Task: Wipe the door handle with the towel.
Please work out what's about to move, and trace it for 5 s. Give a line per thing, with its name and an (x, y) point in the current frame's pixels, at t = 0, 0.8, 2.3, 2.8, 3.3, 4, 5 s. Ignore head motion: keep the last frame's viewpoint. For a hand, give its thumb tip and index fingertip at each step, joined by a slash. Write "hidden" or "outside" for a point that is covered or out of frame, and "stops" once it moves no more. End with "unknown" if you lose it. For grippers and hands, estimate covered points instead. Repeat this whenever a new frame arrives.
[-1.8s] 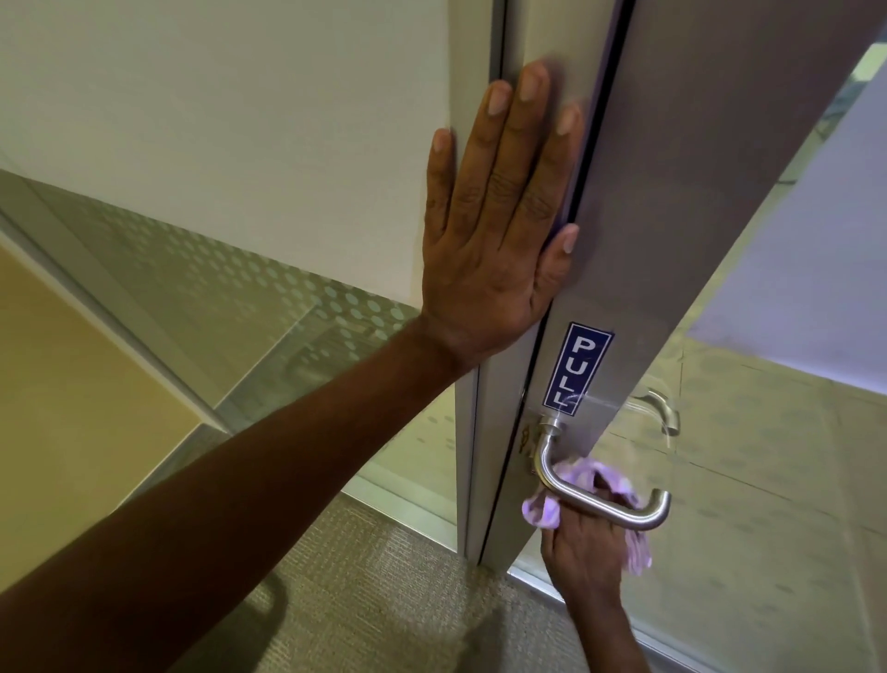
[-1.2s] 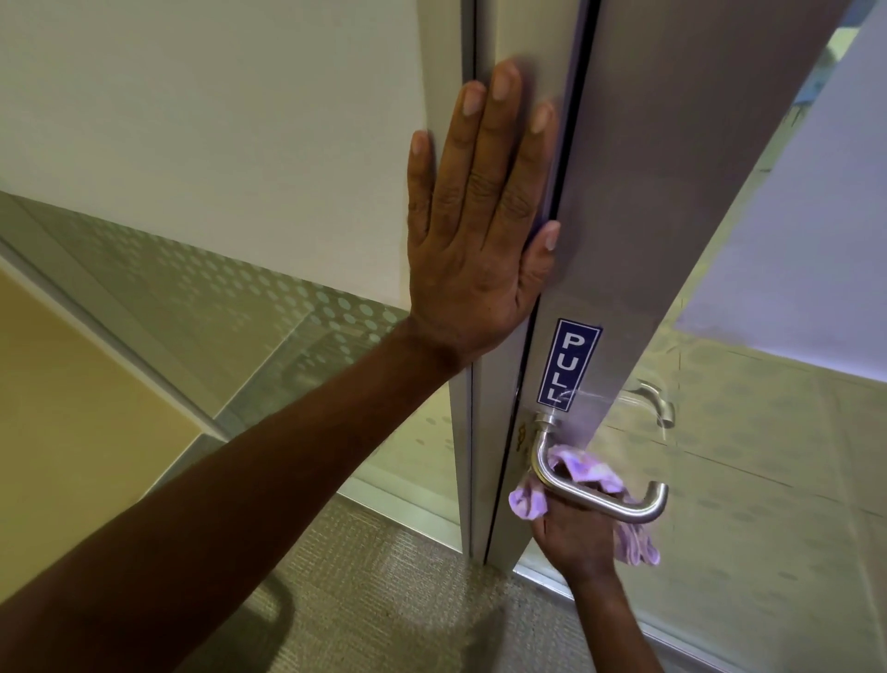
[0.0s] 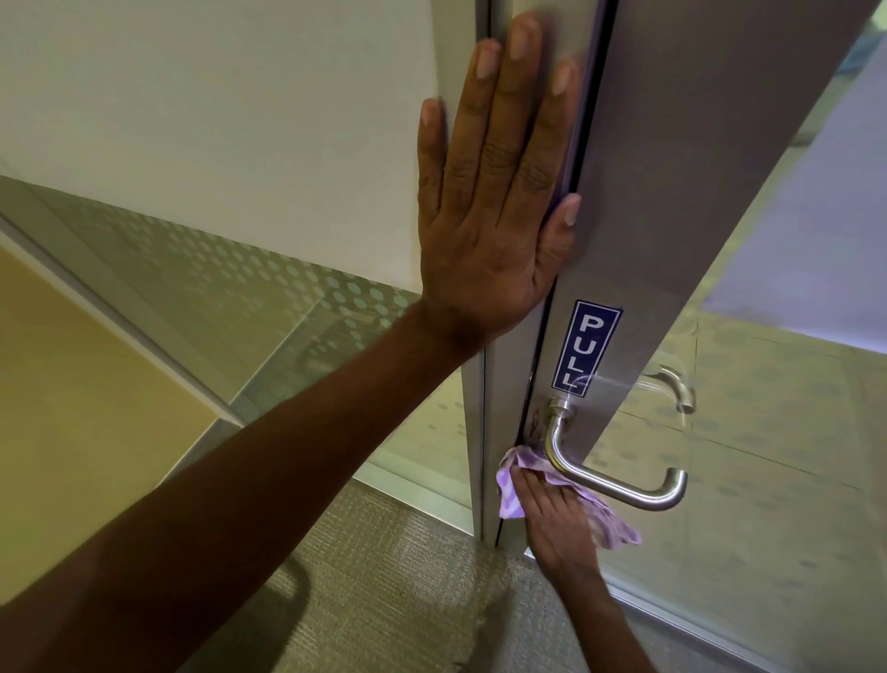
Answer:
purple and white zigzag towel: (565, 491) (496, 403) (501, 396) (502, 403) (511, 363) (536, 465) (589, 491)
left hand: (550, 166)/(513, 79) (555, 173)/(523, 85) (557, 185)/(531, 89) (556, 182)/(530, 84) (556, 179)/(527, 83) (558, 190)/(534, 78) (562, 176)/(535, 93)
right hand: (536, 520)/(517, 475) (479, 422)/(521, 379) (469, 398)/(528, 357) (470, 418)/(521, 373) (474, 379)/(542, 329) (513, 491)/(516, 449) (570, 510)/(569, 468)

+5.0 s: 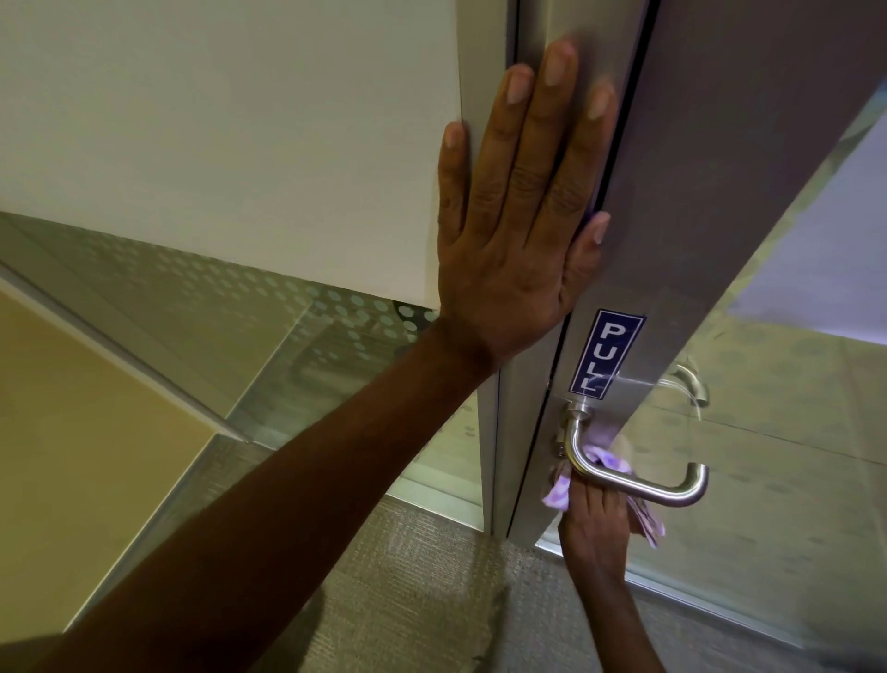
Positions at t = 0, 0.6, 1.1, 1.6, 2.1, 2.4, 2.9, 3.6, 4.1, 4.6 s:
purple and white zigzag towel: (604, 486) (611, 505) (595, 501) (592, 466) (542, 551) (638, 446) (615, 421) (668, 343) (587, 447) (709, 530)
right hand: (587, 506)/(582, 464) (582, 531)/(573, 471) (565, 536)/(544, 486) (573, 506)/(558, 440) (564, 563)/(568, 490) (591, 494)/(580, 411) (625, 441)/(630, 377) (608, 378)/(637, 271) (555, 472)/(548, 416) (701, 521)/(676, 506)

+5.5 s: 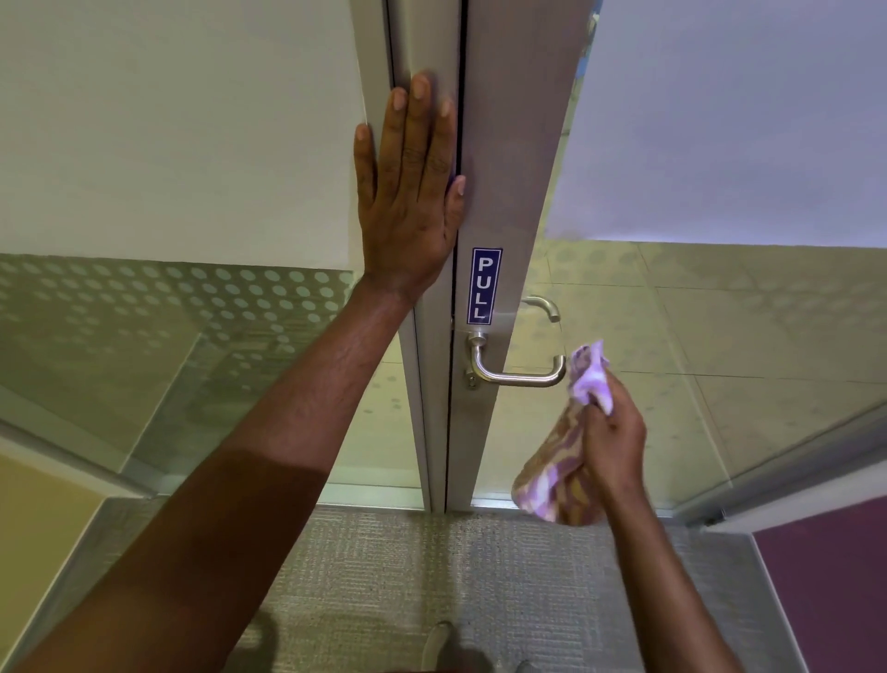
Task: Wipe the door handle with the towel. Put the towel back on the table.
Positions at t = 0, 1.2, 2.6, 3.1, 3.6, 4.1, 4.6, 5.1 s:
purple and white zigzag towel: (568, 444) (602, 461) (594, 511) (578, 539) (576, 567) outside outside hidden
left hand: (443, 169)/(420, 112) (588, 395)/(599, 390) (563, 473)/(522, 427) (547, 511)/(525, 477) (514, 534)/(514, 525) outside outside unknown
right hand: (585, 406)/(587, 367) (650, 409)/(595, 401) (625, 499)/(634, 417) (617, 521)/(625, 494) (617, 506)/(611, 499) outside outside outside

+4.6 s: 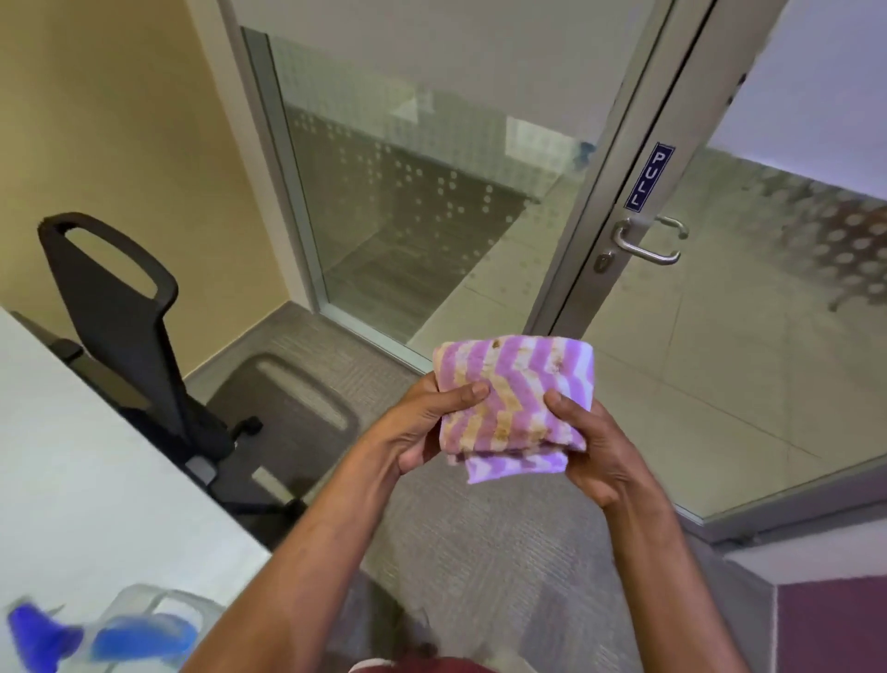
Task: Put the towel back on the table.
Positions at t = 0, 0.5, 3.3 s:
purple and white zigzag towel: (514, 402) (452, 520) outside
left hand: (496, 400)/(501, 378) (441, 561)/(449, 506) outside
right hand: (538, 397)/(516, 384) (483, 482)/(431, 493) outside

